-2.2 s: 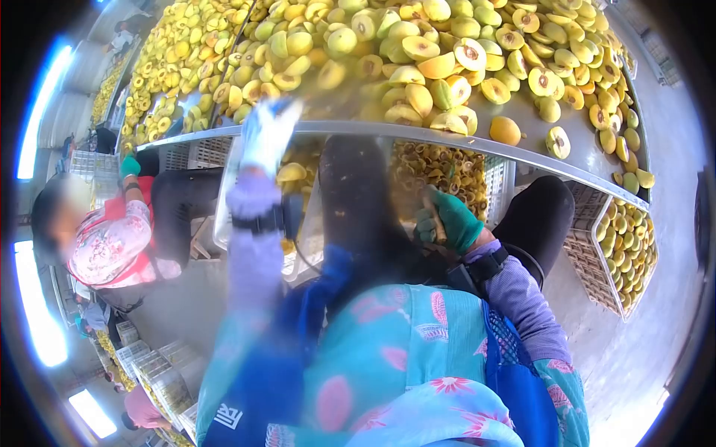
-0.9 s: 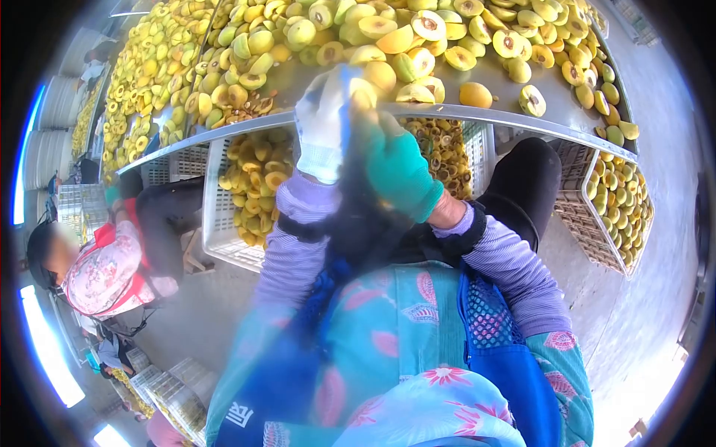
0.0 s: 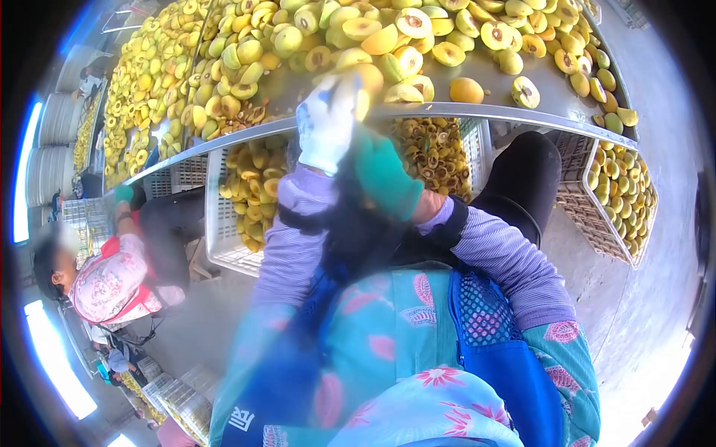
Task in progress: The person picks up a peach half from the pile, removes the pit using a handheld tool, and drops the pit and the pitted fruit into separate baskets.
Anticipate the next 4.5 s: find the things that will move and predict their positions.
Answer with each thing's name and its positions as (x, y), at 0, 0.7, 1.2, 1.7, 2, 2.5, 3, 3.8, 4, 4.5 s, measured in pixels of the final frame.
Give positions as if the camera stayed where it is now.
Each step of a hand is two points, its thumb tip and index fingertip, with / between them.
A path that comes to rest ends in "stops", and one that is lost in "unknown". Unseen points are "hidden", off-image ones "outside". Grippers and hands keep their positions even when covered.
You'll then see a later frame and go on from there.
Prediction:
wooden-handled pitting tool: hidden (375, 168) (389, 200) (405, 156) (394, 181) (354, 143) (355, 173) (353, 188) (360, 180) (381, 164)
yellow peach half: (360, 103) (381, 102) (378, 157) hidden hidden hidden hidden hidden hidden hidden
yellow peach half: hidden hidden hidden hidden hidden (335, 107) (355, 120) (347, 126) (334, 128) hidden
left hand: (348, 90)/(353, 77) (384, 92)/(396, 82) (375, 126)/(386, 135) (244, 162)/(233, 167) (336, 101)/(318, 88) (333, 100)/(340, 83) (355, 111)/(348, 92) (340, 114)/(348, 107) (320, 115)/(329, 114) (332, 72)/(324, 68)
right hand: (364, 125)/(350, 146) (375, 110)/(366, 136) (378, 159)/(368, 191) (395, 153)/(390, 163) (385, 180)/(373, 168) (347, 132)/(358, 141) (349, 141)/(349, 169) (342, 140)/(340, 176) (358, 137)/(358, 174) (376, 139)/(370, 150)

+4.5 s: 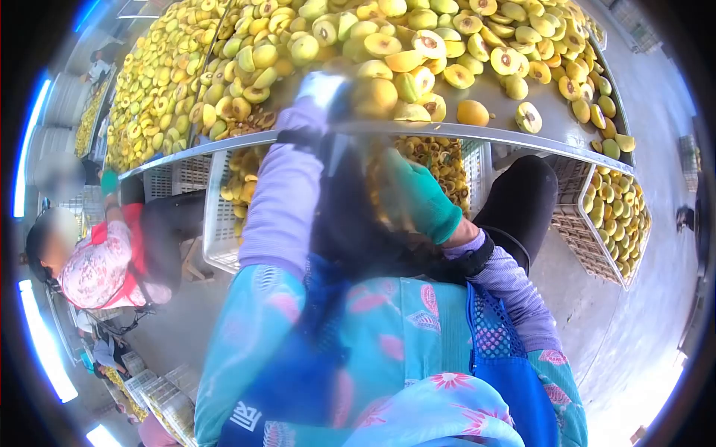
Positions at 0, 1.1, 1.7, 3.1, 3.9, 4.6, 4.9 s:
wooden-handled pitting tool: (389, 179) (374, 197) (400, 205) (369, 152) (369, 155) (377, 169) (381, 177)
yellow peach half: hidden hidden hidden (371, 124) (354, 130) (370, 119) (375, 129)
left hand: (346, 85)/(338, 80) (378, 116)/(382, 106) (287, 122)/(280, 115) (364, 105)/(370, 103) (370, 126)/(363, 110) (371, 122)/(373, 102) (378, 124)/(379, 110)
right hand: (387, 155)/(380, 165) (372, 149)/(361, 177) (394, 175)/(386, 181) (362, 147)/(358, 157) (366, 149)/(363, 160) (369, 142)/(356, 160) (376, 143)/(362, 176)

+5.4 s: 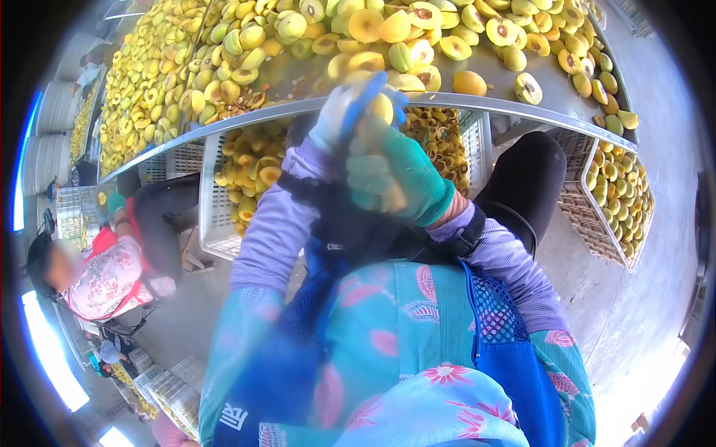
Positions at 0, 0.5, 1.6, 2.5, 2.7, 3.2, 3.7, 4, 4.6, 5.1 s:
wooden-handled pitting tool: (380, 159) (382, 167) (364, 112) (368, 117) (369, 123) (370, 139) (372, 156) (364, 161) (385, 165) (352, 117)
yellow peach half: hidden (359, 83) (357, 76) (366, 83) (369, 91) (373, 90) (363, 103) (356, 107) hidden hidden
yellow peach half: hidden hidden hidden (332, 63) (332, 63) (332, 63) (332, 63) (332, 63) (330, 52) (343, 94)
left hand: (380, 83)/(397, 93) (333, 84)/(314, 74) (369, 75)/(368, 52) (350, 58)/(365, 64) (366, 67)/(373, 71) (368, 70)/(376, 75) (365, 88)/(373, 93) (346, 77)/(365, 90) (337, 63)/(320, 51) (323, 71)/(348, 67)
right hand: (376, 114)/(370, 147) (391, 144)/(385, 150) (370, 103)/(369, 112) (367, 110)/(359, 127) (367, 105)/(354, 136) (370, 106)/(356, 139) (369, 108)/(361, 143) (356, 115)/(350, 153) (390, 143)/(378, 144) (348, 109)/(347, 124)

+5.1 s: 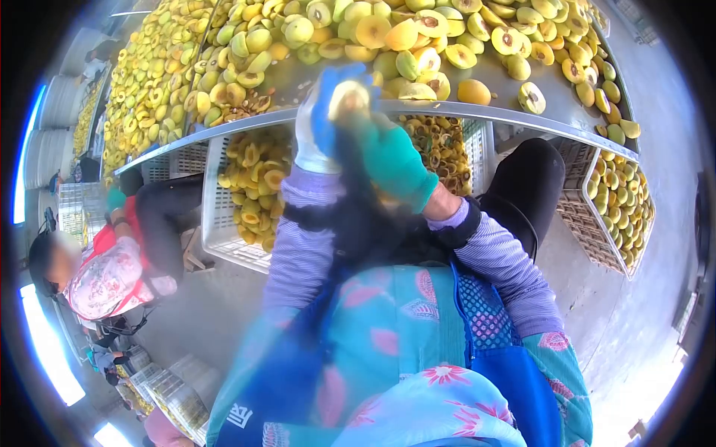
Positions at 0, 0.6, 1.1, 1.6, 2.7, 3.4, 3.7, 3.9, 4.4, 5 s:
wooden-handled pitting tool: (358, 125) (370, 137) (382, 149) (414, 158) (381, 155) (373, 111) (369, 125) (368, 128) (377, 138) hidden
yellow peach half: (349, 102) (363, 108) (381, 103) hidden hidden hidden hidden hidden hidden hidden
yellow peach half: (360, 51) (360, 51) (360, 51) (360, 51) (360, 51) (359, 87) (369, 98) (370, 98) (380, 100) (392, 100)
left hand: (331, 78)/(354, 75) (372, 99)/(373, 91) (380, 86)/(392, 89) (385, 88)/(374, 61) (296, 133)/(280, 109) (353, 87)/(354, 67) (382, 102)/(375, 76) (371, 101)/(362, 76) (381, 97)/(375, 73) (389, 75)/(391, 85)
right hand: (354, 117)/(352, 131) (364, 121)/(349, 154) (386, 110)/(378, 135) (413, 131)/(404, 140) (383, 119)/(381, 149) (372, 101)/(380, 111) (372, 117)/(364, 132) (369, 118)/(362, 136) (378, 121)/(370, 145) (385, 120)/(370, 137)

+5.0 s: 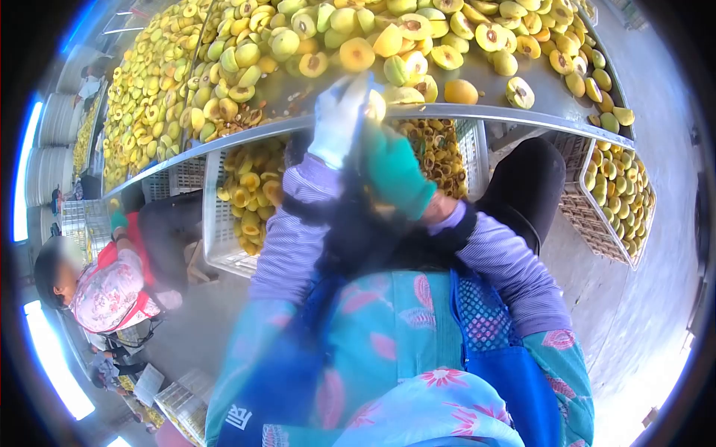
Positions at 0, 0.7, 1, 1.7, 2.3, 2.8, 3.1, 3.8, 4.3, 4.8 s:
wooden-handled pitting tool: hidden hidden hidden (358, 163) (383, 167) (377, 123) (356, 133) (389, 175) (355, 126) (347, 135)
yellow peach half: (375, 106) (388, 105) (393, 99) (342, 116) hidden hidden hidden hidden hidden hidden
orange-yellow peach half: (357, 54) (357, 54) (357, 54) (357, 54) (357, 54) (343, 82) (354, 108) hidden hidden hidden
yellow peach half: hidden hidden hidden hidden hidden hidden (340, 58) (340, 58) (309, 83) (332, 115)
left hand: (370, 82)/(373, 91) (383, 100)/(392, 79) (390, 67)/(397, 81) (325, 88)/(355, 100) (257, 136)/(252, 139) (353, 79)/(348, 62) (366, 109)/(360, 86) (262, 126)/(246, 133) (318, 74)/(315, 68) (348, 112)/(338, 95)
right hand: (368, 127)/(356, 145) (387, 114)/(368, 147) (384, 111)/(373, 146) (351, 124)/(353, 152) (384, 135)/(385, 152) (364, 116)/(368, 123) (353, 130)/(356, 144) (384, 142)/(386, 166) (350, 114)/(346, 132) (346, 128)/(350, 138)

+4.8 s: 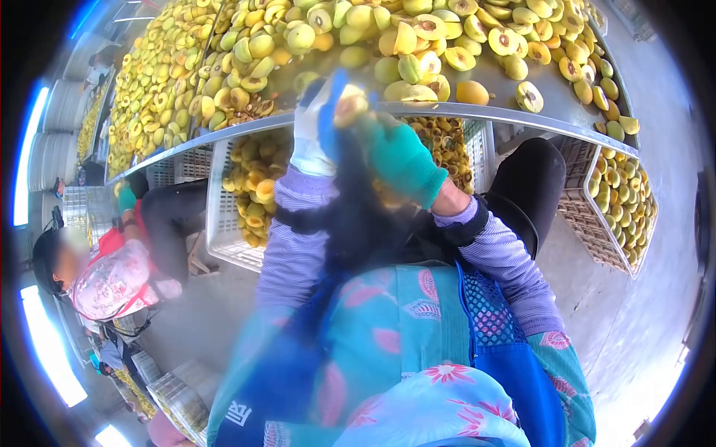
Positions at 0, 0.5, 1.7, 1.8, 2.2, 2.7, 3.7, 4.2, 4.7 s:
wooden-handled pitting tool: (362, 127) (363, 134) (360, 120) (355, 118) (355, 129) (359, 144) (394, 111) (364, 120) (366, 131)
yellow-green peach half: (307, 83) (307, 83) (325, 81) (340, 86) (349, 105) (359, 120) hidden hidden hidden
yellow peach half: hidden hidden hidden hidden hidden hidden (344, 67) (357, 100) (365, 109)
left hand: (364, 105)/(355, 88) (355, 88)/(363, 93) (319, 74)/(325, 64) (333, 81)/(336, 69) (361, 105)/(345, 81) (352, 91)/(368, 104) (344, 59)/(350, 57) (372, 97)/(357, 76) (374, 100)/(362, 80)
right hand: (362, 121)/(364, 131) (359, 132)/(356, 145) (351, 113)/(353, 120) (348, 109)/(353, 120) (348, 124)/(353, 138) (355, 140)/(350, 162) (383, 116)/(388, 124) (364, 116)/(367, 131) (365, 130)/(358, 145)

